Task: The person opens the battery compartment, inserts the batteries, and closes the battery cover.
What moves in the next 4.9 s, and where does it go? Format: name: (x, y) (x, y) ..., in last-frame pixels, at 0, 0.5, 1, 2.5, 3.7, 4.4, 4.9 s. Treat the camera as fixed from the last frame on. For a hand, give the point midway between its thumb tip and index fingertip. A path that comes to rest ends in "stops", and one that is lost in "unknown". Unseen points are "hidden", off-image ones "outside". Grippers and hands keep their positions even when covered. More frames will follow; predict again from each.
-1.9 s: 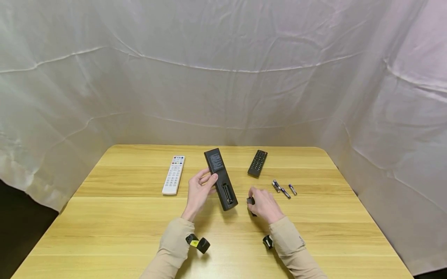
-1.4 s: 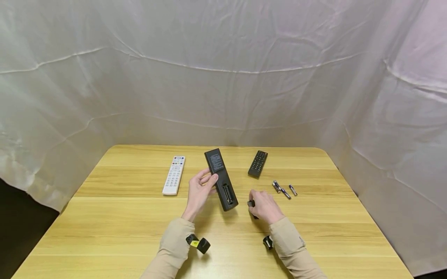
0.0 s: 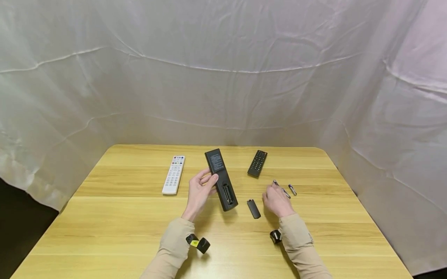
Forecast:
blue and silver battery: hidden hidden hidden (258, 188) (238, 187) (229, 194) (229, 195)
right hand: (267, 196) (272, 200) (273, 199) (259, 183) (240, 183) (232, 188) (230, 191)

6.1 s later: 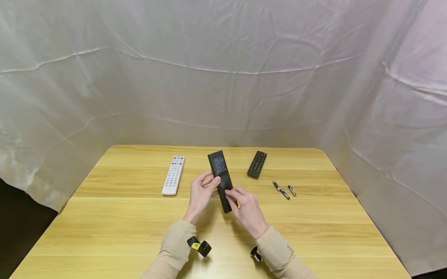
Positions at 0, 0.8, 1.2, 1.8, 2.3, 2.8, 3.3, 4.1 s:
right hand: (227, 195) (226, 195) (226, 194) (225, 193) (225, 193) (232, 190) (244, 182) (272, 175)

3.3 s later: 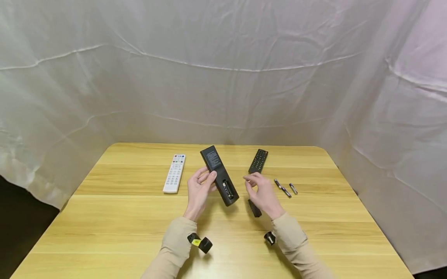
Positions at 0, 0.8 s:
right hand: (246, 180) (274, 173)

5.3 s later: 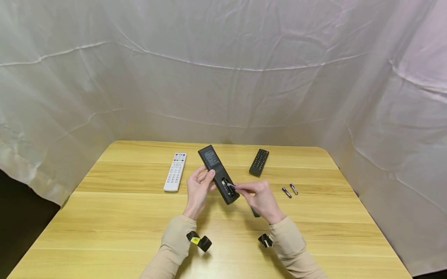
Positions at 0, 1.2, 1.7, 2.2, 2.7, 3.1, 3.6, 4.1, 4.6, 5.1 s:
right hand: (237, 189) (234, 195) (237, 198) (238, 199) (238, 200) (237, 201) (239, 193) (251, 195) (251, 200) (251, 202)

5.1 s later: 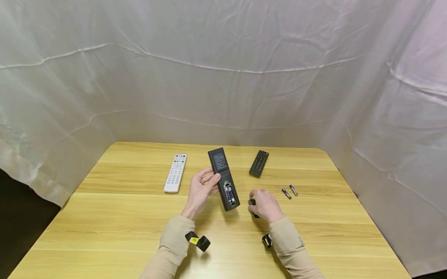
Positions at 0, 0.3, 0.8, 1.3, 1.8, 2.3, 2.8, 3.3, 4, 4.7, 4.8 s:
black battery cover: (253, 208) (253, 208) (252, 206) (249, 194) (246, 184) (240, 184) (232, 188) (230, 191) stops
right hand: (251, 203) (251, 205) (251, 202) (247, 191) (245, 180) (240, 180) (232, 186) (229, 189) stops

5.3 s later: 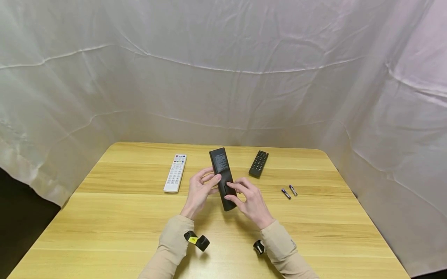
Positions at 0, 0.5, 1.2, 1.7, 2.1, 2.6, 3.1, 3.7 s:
large black remote: (224, 179) (223, 179) (222, 179) (222, 179) (223, 179) (221, 179) (214, 177) (205, 170)
left hand: (220, 172) (219, 171) (218, 171) (219, 171) (220, 173) (217, 172) (212, 167) (207, 160)
right hand: (228, 191) (227, 190) (226, 189) (227, 188) (231, 186) (236, 182) stops

